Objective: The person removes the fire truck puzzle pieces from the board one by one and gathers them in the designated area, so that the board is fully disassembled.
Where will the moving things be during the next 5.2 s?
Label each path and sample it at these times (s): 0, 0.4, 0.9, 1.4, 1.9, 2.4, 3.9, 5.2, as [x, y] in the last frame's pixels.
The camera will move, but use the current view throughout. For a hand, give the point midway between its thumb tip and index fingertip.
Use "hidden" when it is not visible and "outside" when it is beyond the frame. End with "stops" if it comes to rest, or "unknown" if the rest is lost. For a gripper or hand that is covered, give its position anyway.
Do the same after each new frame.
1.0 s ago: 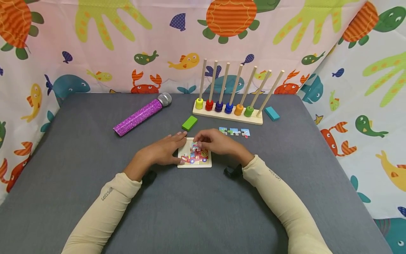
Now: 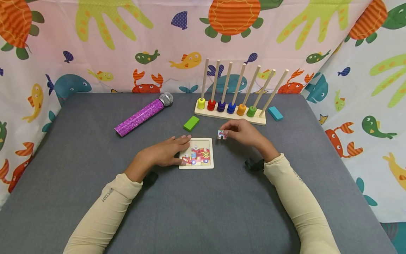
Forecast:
pink and white puzzle piece: [222, 135] [226, 136] [226, 140] stops
right hand: [224, 131] [229, 133] [228, 137] [228, 137] [218, 138] [207, 143] [199, 146] [198, 146]

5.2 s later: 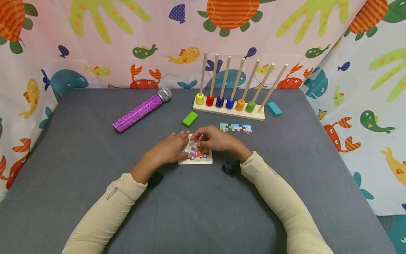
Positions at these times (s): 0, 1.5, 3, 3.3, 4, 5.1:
red and blue puzzle piece: [195, 149] [210, 143] [230, 139] [235, 139] stops
right hand: [196, 143] [212, 135] [231, 131] [237, 132] [238, 133] [233, 132]

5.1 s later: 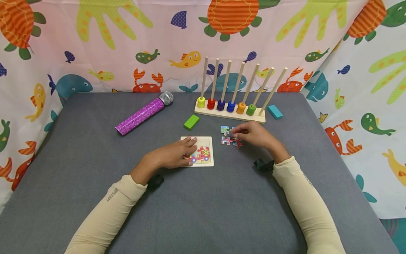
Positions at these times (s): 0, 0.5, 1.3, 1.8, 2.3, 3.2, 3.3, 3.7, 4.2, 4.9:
right hand: [234, 134] [226, 137] [208, 142] [205, 146] [204, 148] [205, 147] [205, 147] [205, 148] [205, 152] [209, 149]

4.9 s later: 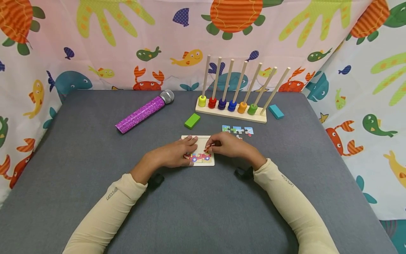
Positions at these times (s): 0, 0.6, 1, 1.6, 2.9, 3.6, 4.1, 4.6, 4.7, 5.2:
puzzle piece with yellow hose reel: [209, 150] [219, 142] [228, 139] [241, 138] [250, 140] stops
right hand: [210, 149] [219, 141] [228, 137] [241, 134] [250, 138] [250, 138] [250, 134] [236, 135] [233, 136] [222, 136]

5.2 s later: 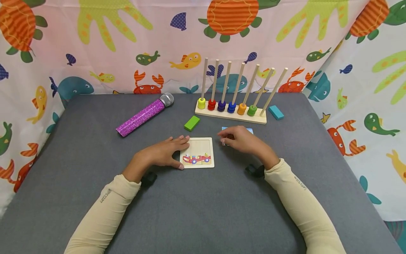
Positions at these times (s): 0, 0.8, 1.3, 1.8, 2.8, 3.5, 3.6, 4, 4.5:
right hand: [221, 138] [199, 144] [191, 149] [189, 152] stops

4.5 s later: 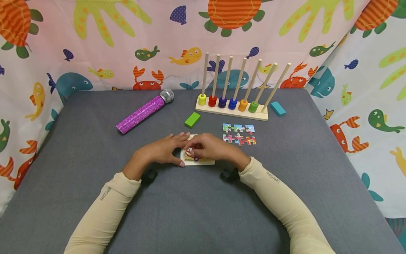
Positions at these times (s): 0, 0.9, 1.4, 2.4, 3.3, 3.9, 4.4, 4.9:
red and tan corner puzzle piece: [190, 154] [206, 146] [218, 146] [228, 147] [229, 150] [228, 154] hidden hidden
right hand: [190, 151] [206, 142] [218, 140] [229, 143] [229, 143] [214, 147] [200, 153] [198, 156]

